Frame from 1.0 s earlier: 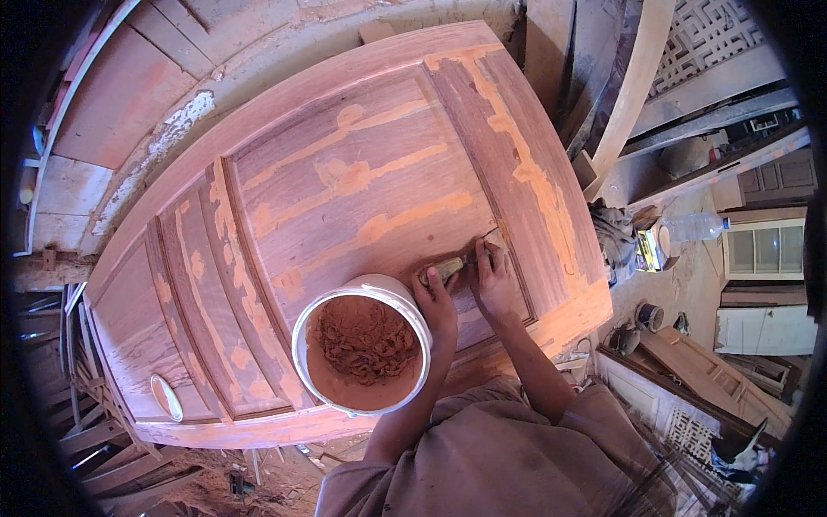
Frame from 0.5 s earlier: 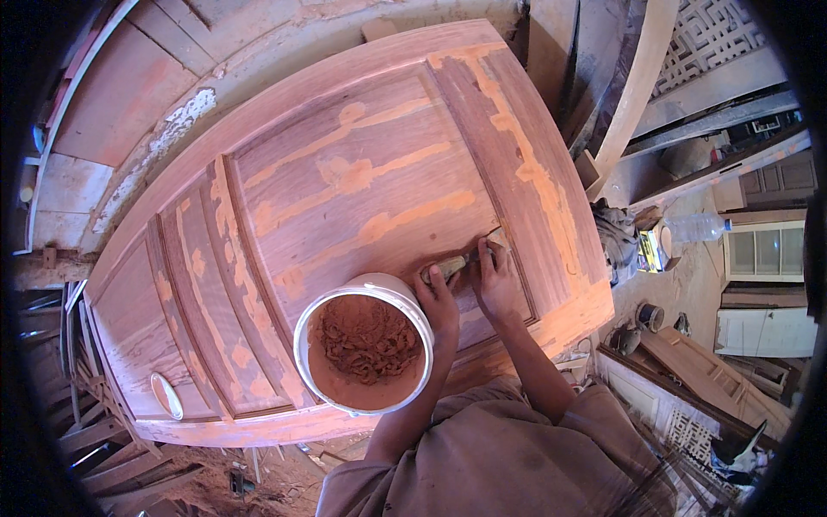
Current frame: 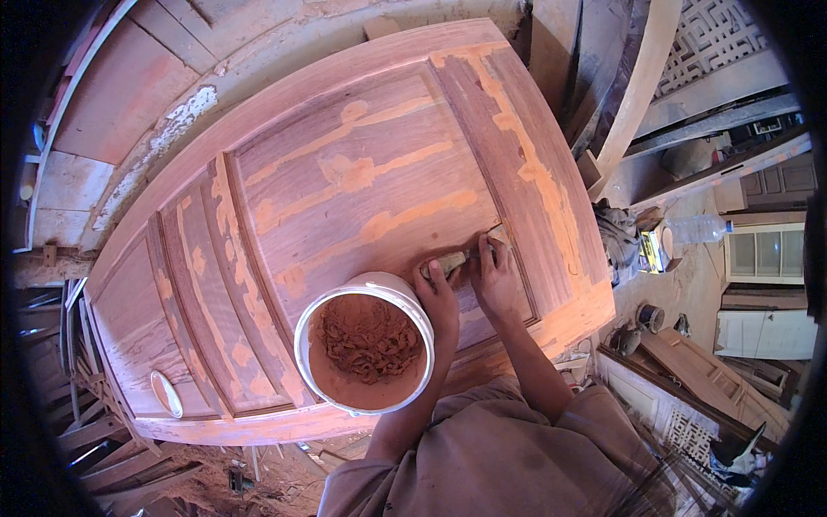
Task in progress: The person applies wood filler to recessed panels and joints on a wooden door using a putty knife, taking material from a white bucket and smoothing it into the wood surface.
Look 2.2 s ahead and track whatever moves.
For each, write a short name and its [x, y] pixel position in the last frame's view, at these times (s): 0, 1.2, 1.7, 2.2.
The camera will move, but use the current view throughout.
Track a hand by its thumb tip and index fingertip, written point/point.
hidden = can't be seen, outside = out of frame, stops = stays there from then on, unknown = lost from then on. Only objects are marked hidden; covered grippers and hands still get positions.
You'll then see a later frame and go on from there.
putty knife: [465, 256] [485, 298] [551, 231] [547, 230]
left hand: [432, 263]/[430, 257] [470, 312]/[452, 296] [488, 333]/[479, 315] [479, 341]/[475, 324]
right hand: [475, 261]/[485, 236] [492, 289]/[496, 265] [537, 233]/[531, 231] [531, 231]/[528, 231]

